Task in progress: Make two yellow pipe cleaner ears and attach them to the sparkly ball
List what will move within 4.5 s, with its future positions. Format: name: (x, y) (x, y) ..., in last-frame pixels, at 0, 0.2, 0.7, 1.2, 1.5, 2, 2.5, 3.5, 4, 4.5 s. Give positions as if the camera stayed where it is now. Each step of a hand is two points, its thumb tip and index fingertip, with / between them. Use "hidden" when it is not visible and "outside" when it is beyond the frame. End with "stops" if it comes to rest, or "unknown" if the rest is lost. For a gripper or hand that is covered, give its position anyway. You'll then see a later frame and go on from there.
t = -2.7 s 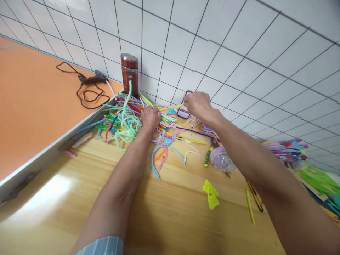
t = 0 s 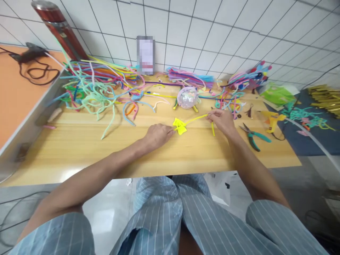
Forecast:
yellow pipe cleaner: (191, 120) (192, 120) (195, 118) (228, 126) (235, 117) (211, 98) (204, 91) (199, 97) (198, 97) (196, 95)
tangle of mint green pipe cleaners: (93, 94) (93, 94) (93, 94) (93, 94) (93, 94) (93, 94) (93, 94) (87, 87) (75, 84) (79, 89)
left hand: (172, 131)/(170, 135) (174, 132)/(170, 135) (174, 130)/(170, 135) (201, 127)/(195, 131) (203, 130)/(198, 132) (195, 130)/(195, 130) (168, 105)/(172, 107) (111, 102)/(118, 102) (72, 65)/(74, 67) (93, 69)/(98, 69)
right hand: (209, 115)/(207, 116) (209, 115)/(206, 116) (210, 112)/(209, 113) (211, 124)/(207, 112) (208, 123)/(206, 127) (196, 123)/(197, 125) (193, 114)/(196, 115) (192, 116)/(195, 118) (191, 115)/(193, 119) (191, 116)/(192, 121)

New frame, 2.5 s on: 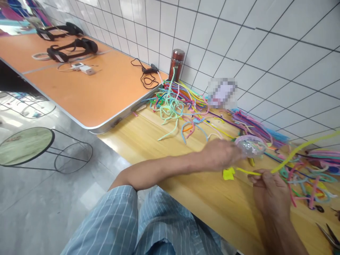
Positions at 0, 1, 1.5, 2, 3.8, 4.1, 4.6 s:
yellow pipe cleaner: (290, 157) (271, 156) (268, 155) (265, 151) hidden (263, 156) (258, 158)
bundle of multicolored pipe cleaners: (187, 95) (187, 95) (187, 95) (187, 95) (192, 93) (201, 72) (194, 82)
tangle of mint green pipe cleaners: (169, 106) (171, 99) (172, 99) (173, 103) stops
left hand: (232, 146)/(233, 148) (177, 116)/(180, 117) (175, 86)/(176, 87) (181, 90)/(183, 91) (193, 97)/(194, 100) (197, 70)/(196, 75) (191, 79)/(190, 83)
right hand: (262, 172)/(259, 173) (253, 171)/(250, 172) (252, 169)/(246, 172) (250, 169)/(245, 173) unknown

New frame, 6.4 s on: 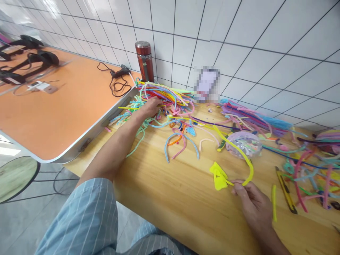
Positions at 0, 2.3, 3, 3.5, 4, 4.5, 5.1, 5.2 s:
yellow pipe cleaner: (246, 160) (242, 155) (248, 151) (280, 162) outside (324, 186) (331, 186) (333, 175)
yellow pipe cleaner: hidden hidden hidden (178, 114) (211, 139) (273, 183) (238, 158) (215, 118)
left hand: (161, 109)/(161, 110) (167, 97)/(172, 100) (168, 100)/(170, 105) (162, 106)/(167, 114) (190, 129)/(197, 136) (233, 188)/(233, 186) (210, 169)/(205, 160) (191, 146)/(189, 141)
right hand: (234, 183)/(233, 189) (232, 182)/(232, 181) (235, 180)/(235, 183) (253, 186)/(245, 181) outside/(297, 217) (294, 219)/(268, 207) (290, 209)/(272, 201) (286, 205)/(271, 199)

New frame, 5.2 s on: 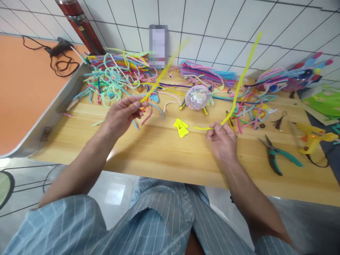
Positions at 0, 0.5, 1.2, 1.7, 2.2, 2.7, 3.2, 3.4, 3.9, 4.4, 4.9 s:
yellow pipe cleaner: (237, 92) (207, 102) (205, 107) (209, 105) (212, 105) (215, 106) (220, 103) (212, 106) (211, 108) (217, 103) (219, 104)
yellow pipe cleaner: (162, 74) (169, 102) (165, 101) (144, 88) (104, 77) stops
pale yellow pipe cleaner: hidden hidden hidden hidden hidden hidden hidden hidden (143, 55) outside (179, 128)
left hand: (144, 103)/(144, 101) (148, 113)/(151, 110) (142, 109)/(146, 105) (129, 96)/(131, 94) (113, 91)/(102, 79) (186, 137)/(185, 131) (164, 78)/(167, 81) (139, 45)/(145, 46) (145, 52)/(147, 54) outside (164, 120)/(158, 122)
right hand: (214, 124)/(211, 127) (197, 126)/(197, 129) (192, 127)/(193, 130) (195, 129)/(195, 131) (198, 129)/(197, 130) (200, 133)/(197, 133) (210, 125)/(206, 128) (207, 124)/(204, 129) (205, 123)/(202, 131) (209, 122)/(207, 128) (211, 124)/(207, 128)

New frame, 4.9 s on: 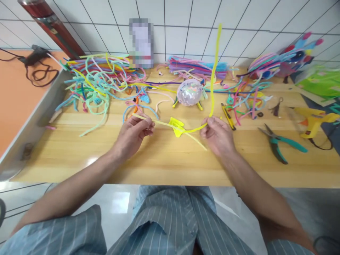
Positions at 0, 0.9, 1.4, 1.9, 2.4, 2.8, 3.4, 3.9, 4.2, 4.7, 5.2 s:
yellow pipe cleaner: (212, 96) (202, 104) (212, 99) (209, 103) (206, 104) (208, 105) (207, 109) (201, 103) (201, 104) (202, 106) (203, 108)
pale yellow pipe cleaner: (173, 127) (179, 129) (188, 102) (90, 42) (87, 50) stops
left hand: (154, 120)/(149, 123) (163, 135)/(165, 138) (150, 122)/(152, 126) (123, 85)/(125, 97) (121, 64)/(124, 57) (129, 80)/(132, 75) (129, 80)/(130, 74) (132, 79)/(132, 76) (130, 82)/(131, 79) (130, 80)/(132, 81) (129, 79)/(133, 80)
right hand: (207, 118)/(203, 123) (197, 121)/(197, 127) (207, 120)/(204, 128) (205, 121)/(202, 128) (203, 119)/(201, 128) (204, 120)/(202, 130) (204, 124)/(202, 131) (200, 120)/(199, 127) (200, 120)/(199, 128) (200, 120)/(198, 129) (201, 122)/(200, 131)

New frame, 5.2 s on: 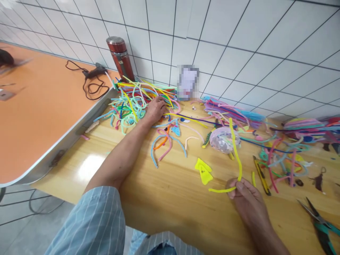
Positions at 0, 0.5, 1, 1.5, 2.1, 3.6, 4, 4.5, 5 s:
yellow pipe cleaner: (239, 163) (238, 164) (238, 164) (237, 163) (241, 163) (271, 174) (286, 200) (306, 228) (276, 210)
pale yellow pipe cleaner: (143, 86) (143, 86) (152, 86) (148, 85) stops
left hand: (164, 106)/(166, 107) (163, 106)/(166, 94) (163, 106)/(167, 100) (163, 106)/(166, 102) (163, 106)/(166, 99) (229, 196)/(223, 199) (237, 209)/(230, 213) (242, 232)/(220, 229) (239, 224)/(212, 219)
right hand: (237, 182)/(231, 187) (236, 182)/(229, 187) (236, 182)/(229, 186) (235, 182)/(229, 186) (238, 181)/(231, 183) (267, 179)/(257, 182) (309, 200)/(294, 196) outside outside/(328, 199)

